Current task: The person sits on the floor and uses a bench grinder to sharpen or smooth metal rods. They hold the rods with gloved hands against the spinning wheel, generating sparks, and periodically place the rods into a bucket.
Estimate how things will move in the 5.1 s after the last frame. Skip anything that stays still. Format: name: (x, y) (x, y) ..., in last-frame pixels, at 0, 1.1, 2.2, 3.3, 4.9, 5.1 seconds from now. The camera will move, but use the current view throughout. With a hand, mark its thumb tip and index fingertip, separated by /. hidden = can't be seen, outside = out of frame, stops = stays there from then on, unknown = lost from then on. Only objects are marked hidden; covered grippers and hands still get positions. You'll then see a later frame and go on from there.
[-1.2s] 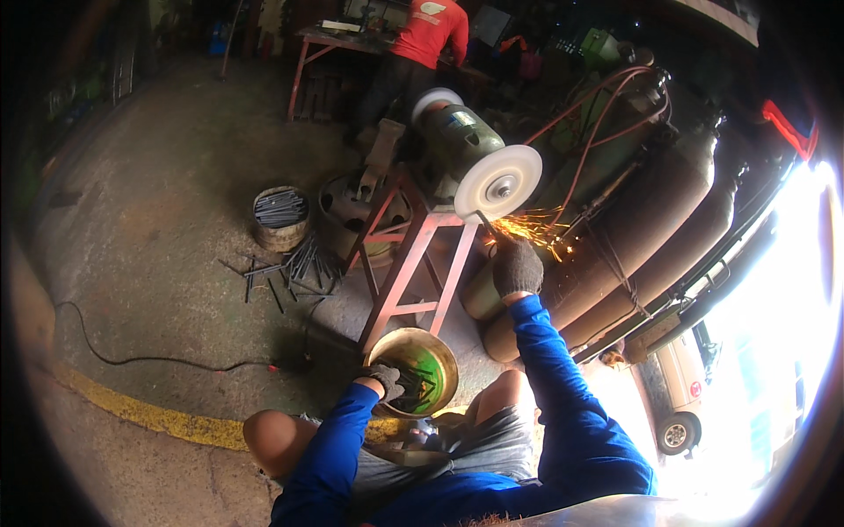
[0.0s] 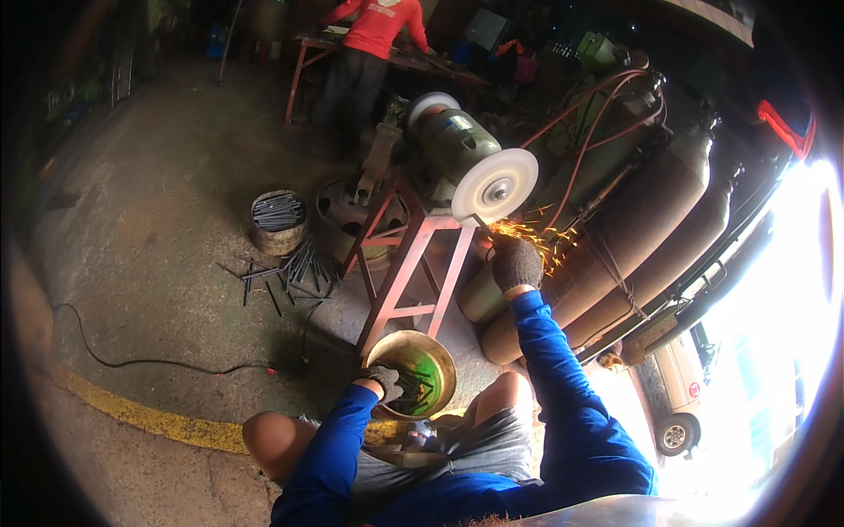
short metal rod: (487, 231) (483, 217) (483, 257) (461, 243) (462, 240) (466, 237)
right hand: (494, 244)/(496, 239) (496, 245)/(494, 235) (478, 272)/(475, 258) (459, 248)/(454, 244) (446, 248)/(441, 242) (446, 253)/(442, 248)

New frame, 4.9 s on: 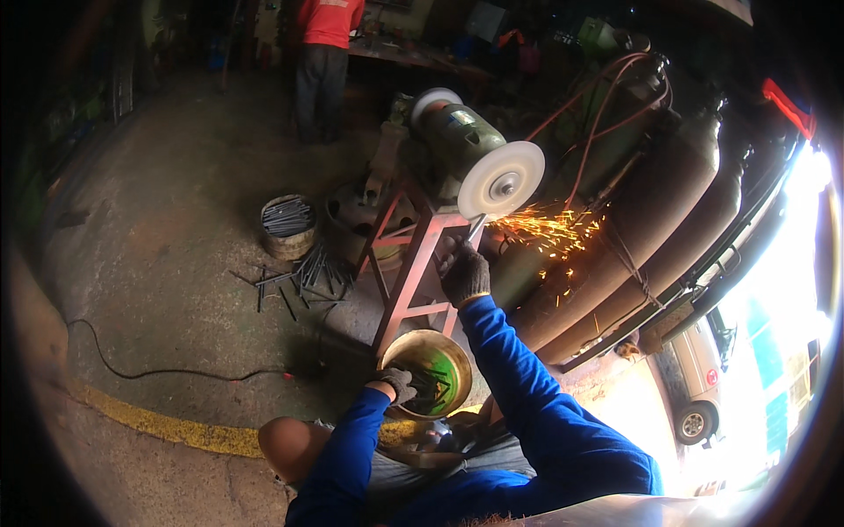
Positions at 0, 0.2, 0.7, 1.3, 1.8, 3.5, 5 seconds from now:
short metal rod: (471, 238) (474, 235) (470, 238) (478, 241) (474, 235) (482, 321) (490, 283)
right hand: (455, 247)/(450, 241) (455, 252)/(452, 247) (452, 254)/(446, 249) (470, 259)/(462, 247) (462, 254)/(458, 240) (486, 322)/(475, 313) (485, 290)/(481, 292)

